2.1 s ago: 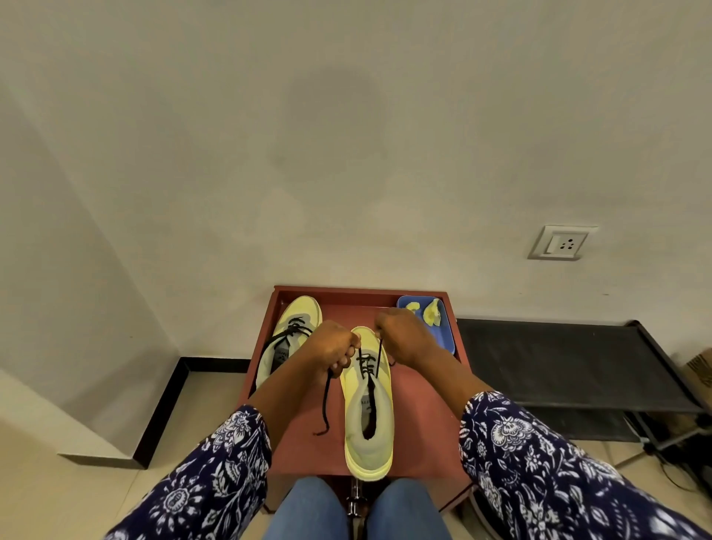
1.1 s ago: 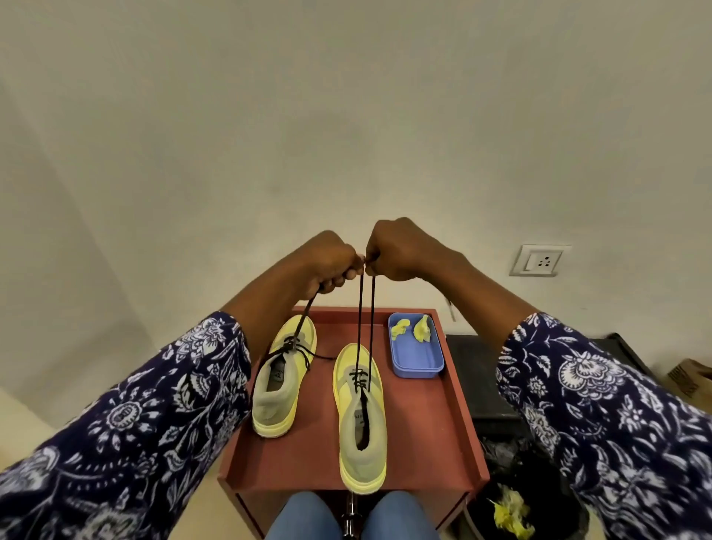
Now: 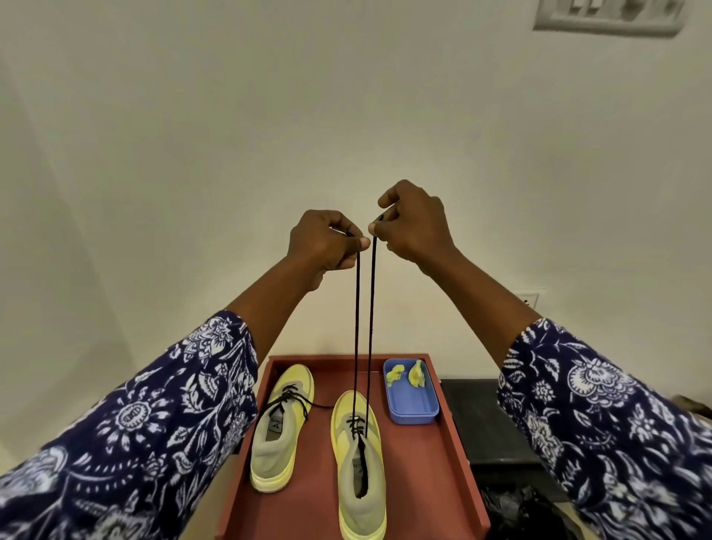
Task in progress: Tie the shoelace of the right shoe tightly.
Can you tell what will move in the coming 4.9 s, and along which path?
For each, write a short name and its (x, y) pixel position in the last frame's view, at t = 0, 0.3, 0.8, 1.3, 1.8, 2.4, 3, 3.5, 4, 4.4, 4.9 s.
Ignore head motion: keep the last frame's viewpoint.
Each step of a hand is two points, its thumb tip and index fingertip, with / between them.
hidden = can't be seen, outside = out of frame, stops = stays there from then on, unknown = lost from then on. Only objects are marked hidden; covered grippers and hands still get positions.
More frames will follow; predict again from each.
left hand: (366, 242)/(357, 236) (357, 233)/(347, 223) (361, 220)/(361, 226) (362, 215)/(358, 218) (359, 213)/(355, 215) (343, 298)/(337, 302) (315, 460)/(308, 454) (345, 442)/(346, 458) (348, 444)/(351, 448) (341, 437)/(344, 450) (365, 425)/(363, 426)
right hand: (373, 224)/(381, 206) (376, 221)/(381, 213) (378, 218)/(377, 211) (379, 211)/(378, 206) (378, 210)/(376, 204) (399, 297)/(394, 299) (422, 455)/(418, 456) (377, 442)/(374, 456) (368, 443)/(374, 447) (370, 434)/(376, 435) (347, 407)/(348, 425)

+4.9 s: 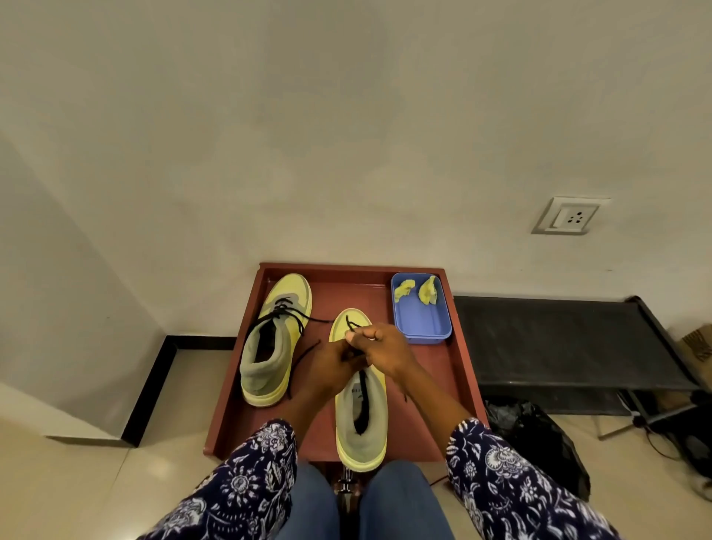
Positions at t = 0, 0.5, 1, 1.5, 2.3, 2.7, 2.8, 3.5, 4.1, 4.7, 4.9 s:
left hand: (369, 354)/(366, 353) (353, 352)/(357, 354) (355, 356)/(354, 355) (344, 361)/(354, 359) (347, 349)/(341, 353) (335, 344)/(342, 351) (331, 344)/(340, 350) (320, 346)/(327, 352) (295, 356)/(301, 361) (327, 360)/(296, 362) (335, 368)/(315, 352)
right hand: (348, 334)/(350, 354) (369, 361)/(359, 357) (363, 366)/(362, 344) (373, 359)/(358, 355) (374, 346)/(358, 325) (386, 337)/(384, 305) (392, 340)/(389, 303) (419, 319)/(418, 307) (455, 358)/(449, 350) (395, 367)/(399, 374) (376, 374)/(366, 361)

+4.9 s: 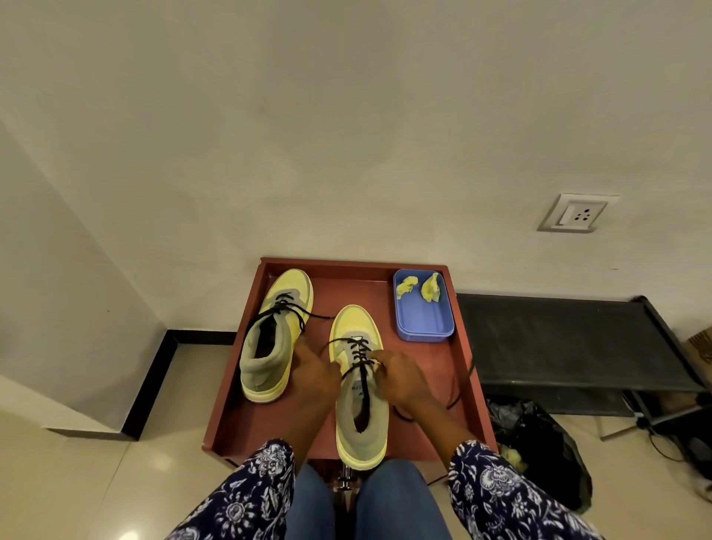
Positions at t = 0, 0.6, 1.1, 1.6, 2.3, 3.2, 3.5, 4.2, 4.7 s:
black shoelace: (360, 359) (361, 358) (361, 359) (361, 361) (360, 353) (364, 344) stops
left hand: (336, 364)/(316, 348) (342, 363)/(343, 371) (333, 357)/(332, 363) (337, 361)/(334, 377) (348, 344)/(353, 347) (358, 355)/(362, 348) (360, 351)/(365, 347) (352, 345)/(350, 349) (358, 357)/(358, 363)
right hand: (378, 371)/(367, 358) (381, 360)/(374, 358) (395, 363)/(385, 364) (386, 375)/(381, 381) (370, 346)/(362, 349) (367, 356)/(371, 343) (364, 353)/(365, 351) (363, 357)/(363, 355) (369, 348)/(367, 346)

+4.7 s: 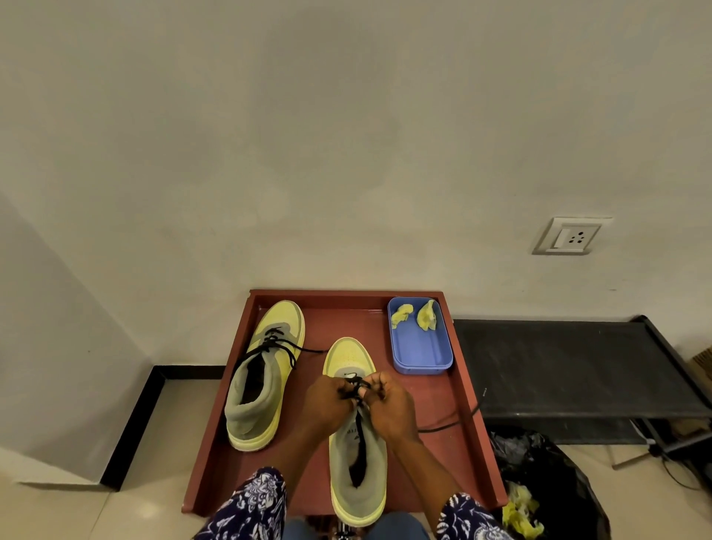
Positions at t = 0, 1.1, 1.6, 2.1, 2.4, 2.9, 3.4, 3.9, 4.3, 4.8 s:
black shoelace: (355, 386) (356, 386) (355, 386) (355, 386) (354, 389) (353, 394) (352, 396) (354, 399) (352, 397) (354, 405)
left hand: (352, 397)/(352, 403) (351, 389)/(349, 388) (352, 400)/(352, 398) (351, 399)/(351, 405) (348, 405)/(347, 408) (337, 400)/(334, 400) (337, 399)/(335, 388) (324, 406)/(329, 402) (329, 393)/(335, 396) (334, 400)/(334, 398)
right hand: (364, 388)/(361, 386) (361, 386)/(360, 386) (361, 388)/(359, 389) (362, 387)/(361, 387) (361, 389)/(360, 389) (370, 393)/(370, 399) (364, 400)/(359, 395) (381, 397)/(373, 397) (372, 391)/(365, 401) (365, 392)/(371, 407)

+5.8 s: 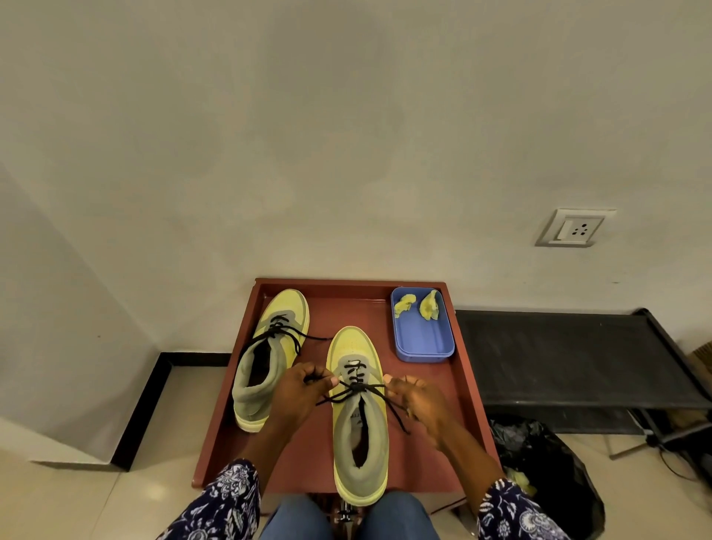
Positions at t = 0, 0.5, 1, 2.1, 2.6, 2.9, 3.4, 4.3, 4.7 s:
left hand: (335, 377)/(331, 386) (333, 381)/(328, 388) (326, 376)/(323, 385) (318, 376)/(310, 387) (322, 382)/(313, 392) (333, 384)/(332, 387) (350, 392)/(353, 384) (331, 402)/(338, 400) (353, 425)/(344, 420)
right hand: (387, 375)/(392, 391) (414, 353)/(414, 362) (419, 350)/(420, 365) (418, 359)/(422, 376) (418, 369)/(415, 383) (408, 392)/(405, 405) (371, 384)/(362, 379) (385, 404)/(374, 409) (368, 422)/(379, 422)

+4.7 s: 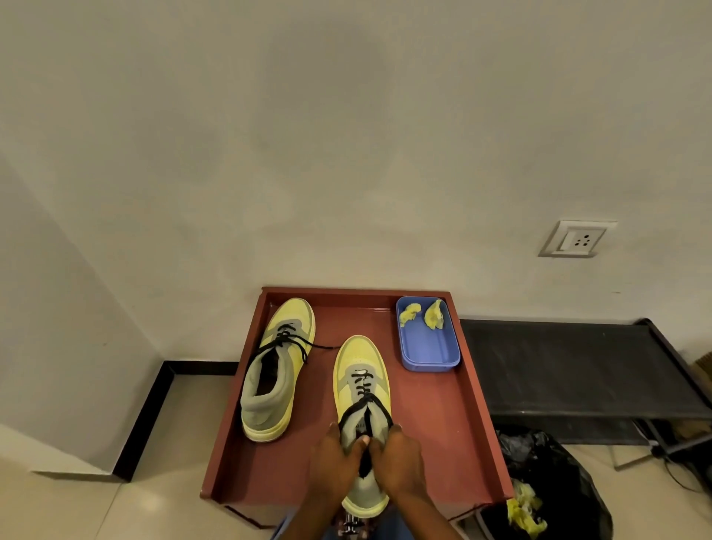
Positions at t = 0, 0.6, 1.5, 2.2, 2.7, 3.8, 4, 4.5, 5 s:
yellow and grey sneaker: (363, 424) (348, 395) (334, 368) (333, 369) (332, 368) (334, 369) (338, 373) (368, 375) (447, 361)
yellow and grey sneaker: (276, 369) (276, 369) (276, 369) (280, 370) (285, 369) (285, 372) (288, 377) (315, 377) (386, 357)
black shoelace: (366, 397) (351, 368) (338, 343) (337, 342) (336, 340) (338, 341) (342, 342) (371, 338) (450, 320)
left hand: (361, 434)/(352, 429) (327, 390)/(325, 393) (307, 352)/(306, 348) (266, 386)/(252, 383) (280, 390)/(269, 390) (272, 398)/(274, 406) (273, 405)/(278, 411) (301, 403)/(310, 411) (381, 388)/(390, 400)
right hand: (376, 431)/(386, 431) (366, 395)/(367, 397) (340, 370)/(348, 376) (329, 379)/(342, 393) (328, 384)/(343, 400) (329, 399)/(337, 392) (339, 402)/(343, 396) (370, 397)/(376, 391) (458, 379)/(465, 373)

